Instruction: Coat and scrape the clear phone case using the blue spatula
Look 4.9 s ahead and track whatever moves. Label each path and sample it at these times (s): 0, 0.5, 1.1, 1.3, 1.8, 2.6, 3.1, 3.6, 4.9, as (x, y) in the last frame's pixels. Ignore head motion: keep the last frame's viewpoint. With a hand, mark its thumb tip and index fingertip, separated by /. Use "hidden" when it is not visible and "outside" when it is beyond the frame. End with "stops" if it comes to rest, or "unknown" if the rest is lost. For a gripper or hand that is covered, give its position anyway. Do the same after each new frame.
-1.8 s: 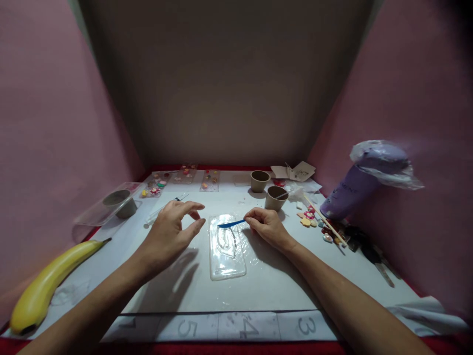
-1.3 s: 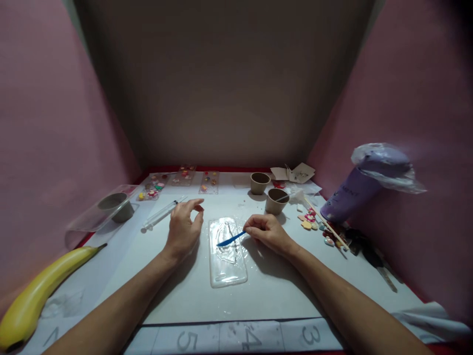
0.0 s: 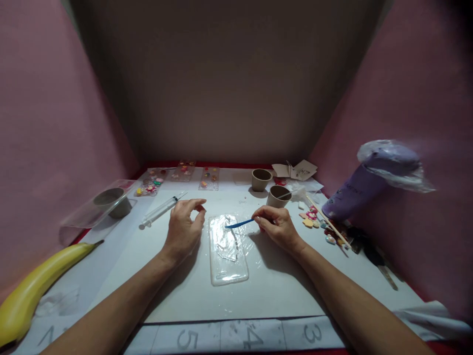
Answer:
blue plastic spatula: (240, 224) (242, 237) (244, 213) (243, 214) (240, 216) (241, 210) (242, 213) (237, 215) (229, 212)
right hand: (256, 218)/(254, 221) (254, 223)/(255, 228) (257, 209)/(255, 212) (257, 208)/(256, 212) (256, 211)/(254, 215) (254, 204)/(253, 209) (256, 209)/(254, 213) (251, 214)/(248, 219) (243, 210)/(240, 213)

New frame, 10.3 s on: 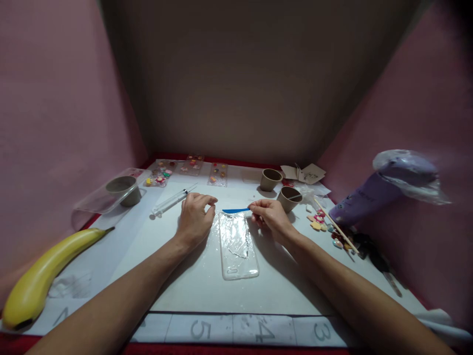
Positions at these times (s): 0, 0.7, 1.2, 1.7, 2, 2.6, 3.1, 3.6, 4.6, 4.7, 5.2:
blue plastic spatula: (237, 210) (240, 209) (233, 216) (244, 216) (246, 217) (235, 214) (237, 210) (238, 210) (241, 211) (245, 210) (254, 212)
right hand: (249, 207)/(251, 211) (253, 207)/(253, 210) (246, 214)/(248, 218) (256, 211)/(258, 215) (259, 213)/(261, 217) (248, 210)/(249, 215) (249, 208)/(251, 212) (249, 208)/(250, 212) (253, 208)/(254, 213) (256, 209)/(257, 212) (266, 211)/(267, 214)

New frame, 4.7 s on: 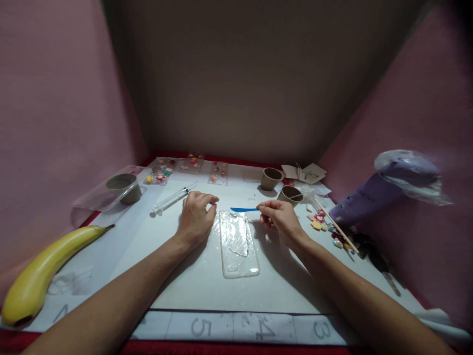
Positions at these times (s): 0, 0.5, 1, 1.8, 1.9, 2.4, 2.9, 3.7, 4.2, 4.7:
blue plastic spatula: (246, 209) (255, 211) (258, 211) (246, 210) (249, 211) (250, 216) (250, 217) (239, 216) (241, 219) (240, 234)
right hand: (257, 208)/(258, 211) (267, 209)/(267, 213) (270, 210)/(273, 215) (258, 210)/(261, 214) (261, 210)/(263, 214) (261, 214)/(263, 218) (263, 215)/(264, 220) (253, 213)/(251, 217) (256, 214)/(253, 218) (262, 230)/(255, 235)

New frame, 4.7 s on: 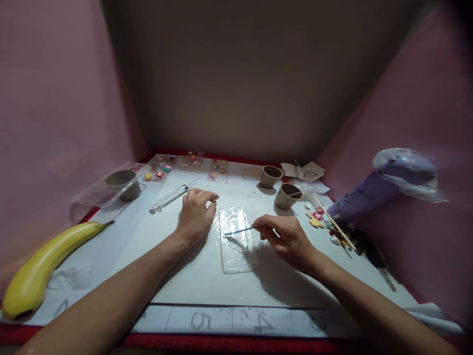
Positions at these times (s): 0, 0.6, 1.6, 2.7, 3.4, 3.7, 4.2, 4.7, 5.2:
blue plastic spatula: (239, 231) (243, 231) (235, 224) (258, 250) (249, 252) (254, 236) (244, 255) (247, 245) (243, 256)
right hand: (262, 227)/(254, 232) (264, 231)/(258, 235) (256, 223)/(248, 225) (284, 250)/(278, 253) (275, 253)/(267, 256) (275, 241)/(270, 241) (270, 261)/(261, 260) (270, 257)/(262, 257) (269, 260)/(259, 261)

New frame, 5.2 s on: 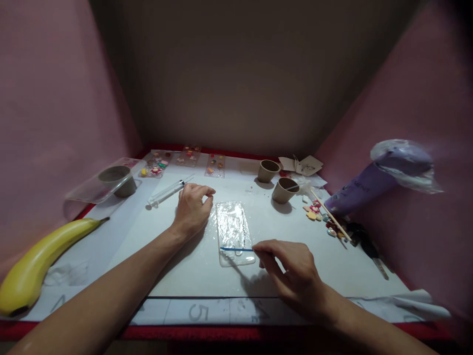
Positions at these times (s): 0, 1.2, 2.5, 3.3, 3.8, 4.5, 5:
blue plastic spatula: (238, 249) (245, 245) (249, 250) (248, 244) (245, 250) (251, 251) (257, 242)
right hand: (264, 253)/(254, 254) (268, 250)/(260, 250) (273, 259)/(264, 258) (274, 252)/(265, 251) (270, 257)/(262, 256) (277, 259)/(267, 258) (282, 256)/(274, 251)

